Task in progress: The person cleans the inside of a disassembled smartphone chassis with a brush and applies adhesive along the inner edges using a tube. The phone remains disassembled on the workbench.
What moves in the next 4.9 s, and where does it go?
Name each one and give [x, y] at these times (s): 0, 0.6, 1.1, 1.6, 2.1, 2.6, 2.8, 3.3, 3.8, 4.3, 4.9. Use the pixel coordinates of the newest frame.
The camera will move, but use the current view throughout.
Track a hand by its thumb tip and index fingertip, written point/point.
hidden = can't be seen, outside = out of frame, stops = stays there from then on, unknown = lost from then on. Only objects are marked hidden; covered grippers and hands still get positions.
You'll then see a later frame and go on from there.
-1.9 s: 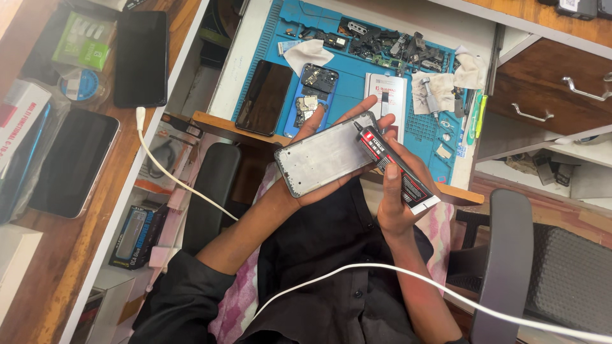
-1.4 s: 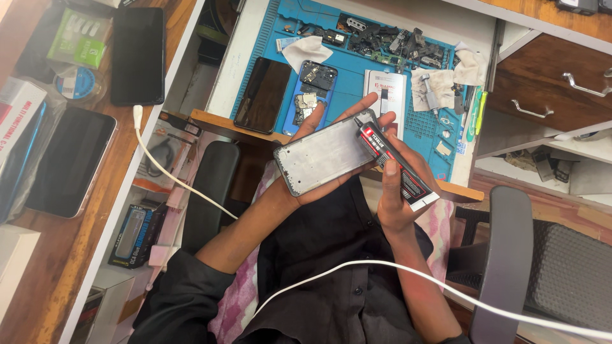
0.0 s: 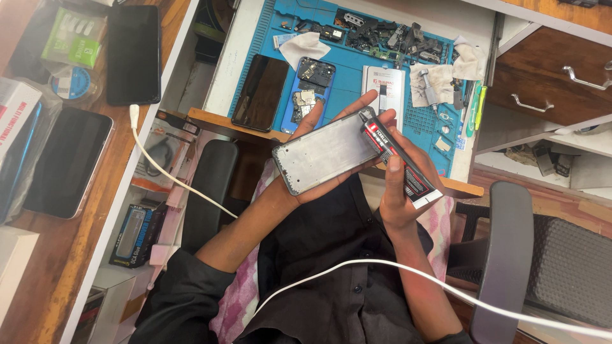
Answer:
right hand: [393, 157]/[398, 134] [397, 155]/[403, 133] [395, 156]/[401, 134] [400, 154]/[405, 133] stops

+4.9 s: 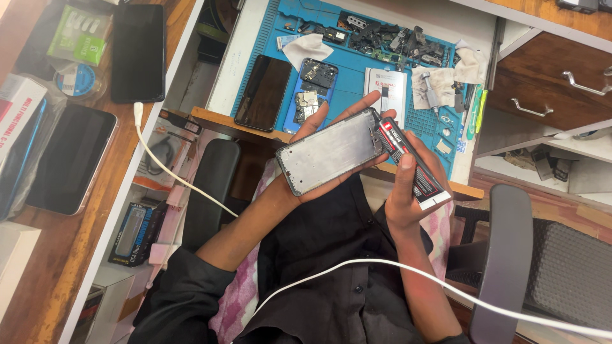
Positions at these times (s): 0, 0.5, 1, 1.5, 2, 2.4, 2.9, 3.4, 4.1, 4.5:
silver smartphone chassis with black rim: [330, 152] [330, 152] [330, 151] [327, 150] [323, 148] [340, 156] [341, 157] [351, 164] stops
black and red adhesive tube: [413, 163] [413, 164] [411, 166] [408, 168] [412, 170] [410, 163] [407, 167] [381, 167] stops
left hand: [320, 99]/[377, 93] [320, 99]/[376, 93] [320, 100]/[375, 92] [318, 99]/[372, 90] [314, 102]/[357, 87] [339, 137]/[339, 90] [297, 117]/[332, 88] [315, 124]/[349, 98] [317, 125]/[353, 102] [318, 126]/[353, 103]
right hand: [406, 156]/[412, 136] [408, 156]/[413, 137] [406, 158]/[412, 138] [402, 159]/[411, 139] [411, 162]/[416, 143] [431, 164]/[410, 136] [409, 168]/[408, 138] [369, 165]/[383, 140] [365, 168]/[379, 142] [370, 167]/[383, 144]

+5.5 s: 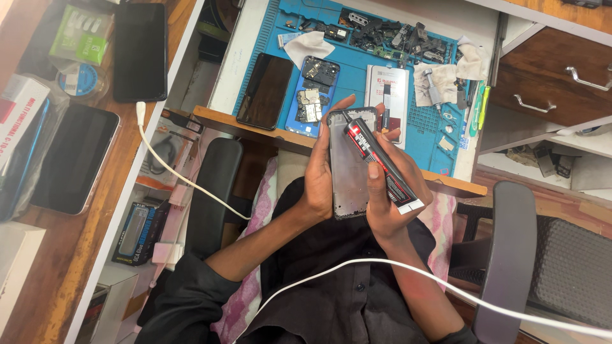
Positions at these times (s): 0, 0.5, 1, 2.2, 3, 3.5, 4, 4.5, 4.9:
black and red adhesive tube: [383, 165] [386, 165] [387, 167] [391, 165] [393, 164] [396, 162] stops
right hand: [373, 164]/[385, 140] [375, 163]/[388, 141] [377, 164]/[389, 140] [381, 161]/[392, 137] [384, 159]/[395, 135] [386, 157]/[397, 134] [387, 158]/[399, 134] [384, 159]/[395, 135] [389, 157]/[401, 135]

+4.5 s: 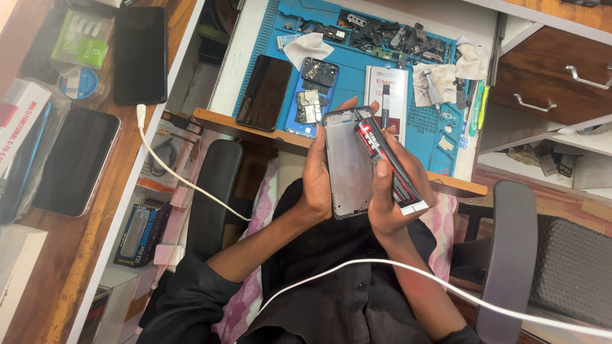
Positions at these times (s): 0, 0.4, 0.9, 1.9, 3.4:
right hand: [382, 160]/[393, 137] [387, 159]/[398, 137] [389, 158]/[401, 137] [393, 159]/[405, 139] [394, 158]/[406, 139]

